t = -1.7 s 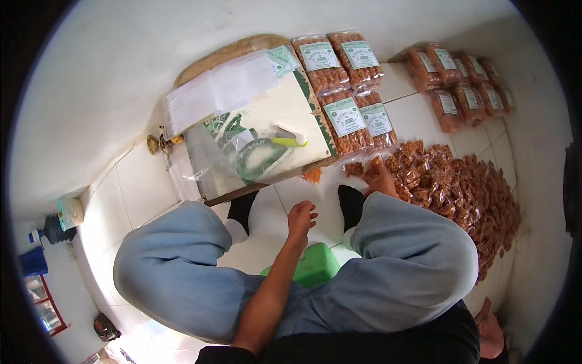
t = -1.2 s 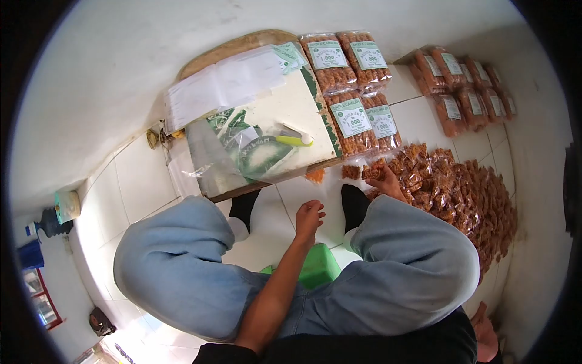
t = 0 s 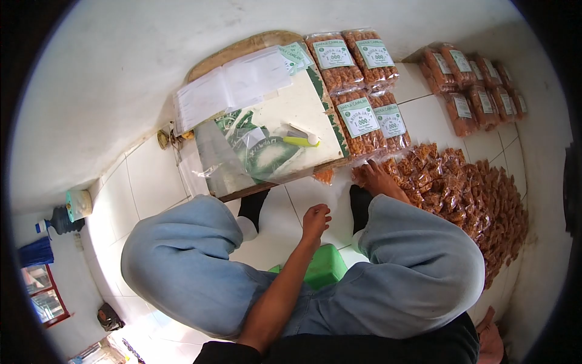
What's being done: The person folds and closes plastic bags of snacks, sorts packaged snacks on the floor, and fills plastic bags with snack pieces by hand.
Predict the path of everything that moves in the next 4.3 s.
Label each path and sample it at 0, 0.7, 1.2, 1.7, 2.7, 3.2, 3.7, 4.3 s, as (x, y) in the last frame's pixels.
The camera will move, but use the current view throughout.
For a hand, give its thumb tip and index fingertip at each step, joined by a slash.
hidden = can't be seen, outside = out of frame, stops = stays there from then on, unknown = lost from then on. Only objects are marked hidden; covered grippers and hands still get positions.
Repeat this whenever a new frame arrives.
bunch of small snack packets: (363, 172) (386, 173) (345, 197) (325, 212) (309, 181) (327, 191) (327, 182) (314, 240)
left hand: (326, 205)/(326, 206) (360, 180)/(363, 168) (310, 188)/(337, 184) (298, 203)/(323, 178) (294, 170)/(302, 163) (316, 182)/(315, 160) (301, 186)/(321, 168) (294, 226)/(315, 204)
right hand: (358, 181)/(362, 167) (395, 189)/(388, 162) (390, 168)/(400, 114) (374, 218)/(343, 229) (377, 171)/(387, 163) (397, 159)/(391, 144) (333, 187)/(341, 141) (295, 266)/(289, 228)

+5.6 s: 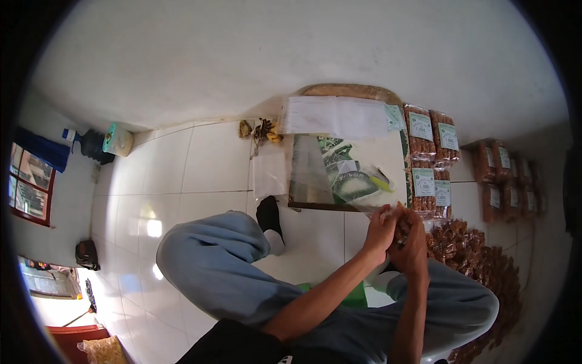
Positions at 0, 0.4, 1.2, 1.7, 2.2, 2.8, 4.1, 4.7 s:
bunch of small snack packets: (401, 229) (386, 234) (430, 217) (407, 221) (398, 212) (370, 217) (363, 219) (377, 223)
large clear plastic bag: (314, 173) (314, 173) (314, 173) (327, 175) (321, 178) (307, 183) (308, 188) (314, 193)
left hand: (393, 203)/(396, 207) (380, 207)/(388, 218) (390, 202)/(378, 194) (383, 211)/(378, 201) (356, 209)/(349, 207) (346, 219)/(341, 212) (356, 224)/(354, 221) (364, 234)/(363, 230)
right hand: (388, 237)/(406, 210) (376, 245)/(386, 216) (425, 220)/(435, 212) (417, 217)/(414, 213) (410, 216)/(403, 204) (373, 219)/(365, 209) (365, 224)/(368, 211) (383, 220)/(373, 218)

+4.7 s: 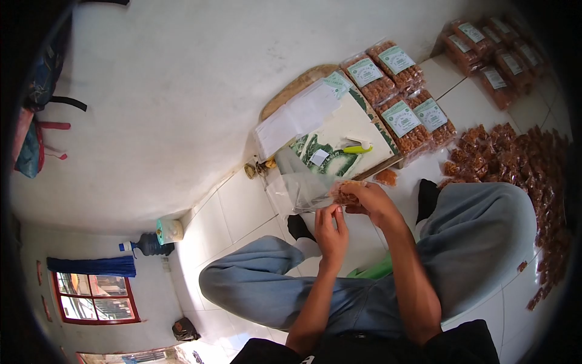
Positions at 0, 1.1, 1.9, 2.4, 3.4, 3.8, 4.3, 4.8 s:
bunch of small snack packets: (344, 192) (317, 177) (311, 178) (309, 174) (310, 184) stops
large clear plastic bag: (307, 192) (331, 179) (327, 182) (324, 177) (333, 186) (326, 186) (327, 189) (330, 190)
left hand: (339, 208)/(337, 205) (378, 228)/(377, 223) (313, 175)/(305, 185) (312, 174)/(316, 171) (286, 185)/(293, 181) (286, 185)/(293, 185) (291, 175)/(294, 176) (298, 174)/(302, 172)
right hand: (343, 187)/(341, 189) (326, 172)/(319, 167) (315, 192)/(310, 168) (321, 177)/(316, 162) (314, 197)/(309, 172) (311, 203)/(306, 172) (315, 189)/(301, 176) (311, 190)/(300, 172)

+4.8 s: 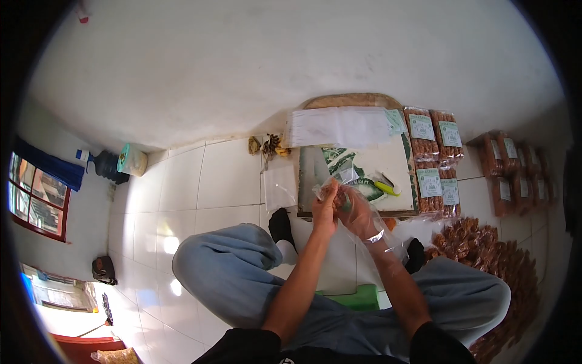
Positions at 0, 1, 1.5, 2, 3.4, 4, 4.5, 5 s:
large clear plastic bag: (356, 215) (352, 213) (356, 216) (353, 207) (367, 211) (366, 211) (370, 206) (370, 207)
left hand: (334, 185)/(334, 184) (323, 185)/(331, 184) (335, 184)/(334, 185) (327, 181)/(321, 184) (329, 192)/(340, 176) stops
right hand: (339, 207)/(340, 185) (340, 207)/(339, 187) (351, 194)/(343, 182) (349, 202)/(347, 183) (384, 259)/(390, 243) (423, 249)/(428, 242) (435, 258)/(440, 250) (457, 242)/(452, 240)

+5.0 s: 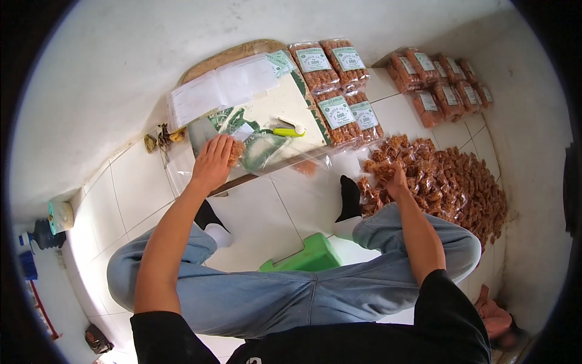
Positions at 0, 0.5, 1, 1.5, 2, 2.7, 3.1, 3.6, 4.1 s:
bunch of small snack packets: hidden hidden hidden (365, 184) (365, 187) (368, 174) (363, 180) (347, 191) (320, 194)
right hand: (390, 163)/(384, 163) (380, 164)/(381, 154) (362, 183)/(365, 163) (359, 188)/(362, 172) (359, 195)/(360, 176) (360, 175)/(372, 165) (359, 183)/(367, 180) (354, 202)/(335, 182) (324, 205)/(305, 168)

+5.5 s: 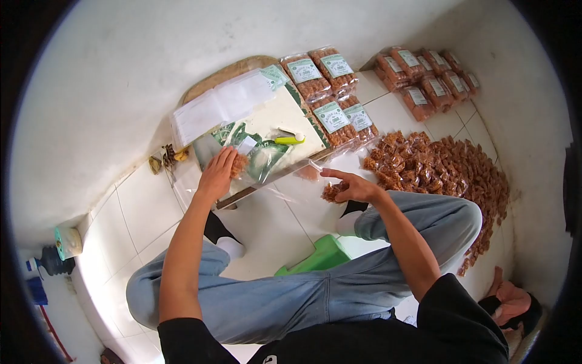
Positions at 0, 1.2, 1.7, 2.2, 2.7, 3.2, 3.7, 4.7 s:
bunch of small snack packets: (237, 166) (239, 164) (239, 165) (237, 165) (238, 167) (240, 167) (240, 164) (240, 153)
large clear plastic bag: (277, 169) (282, 169) (278, 167) (272, 166) (272, 169) (274, 166) (273, 162) (273, 157)
bunch of small snack packets: (333, 192) (320, 178) (293, 178) (266, 165) (262, 167) (259, 159) (257, 154) (251, 151)
left hand: (225, 174)/(234, 150) (225, 174)/(233, 149) (226, 173)/(233, 150) (227, 174)/(234, 152) (230, 175)/(237, 154) (234, 179)/(239, 156) (233, 179)/(241, 149) (243, 150)/(228, 132)
right hand: (336, 200)/(321, 177) (328, 170)/(317, 172) (300, 178)/(290, 165) (267, 171)/(264, 155) (263, 179)/(255, 159) (267, 169)/(262, 146) (265, 164)/(259, 148) (258, 151)/(255, 147)

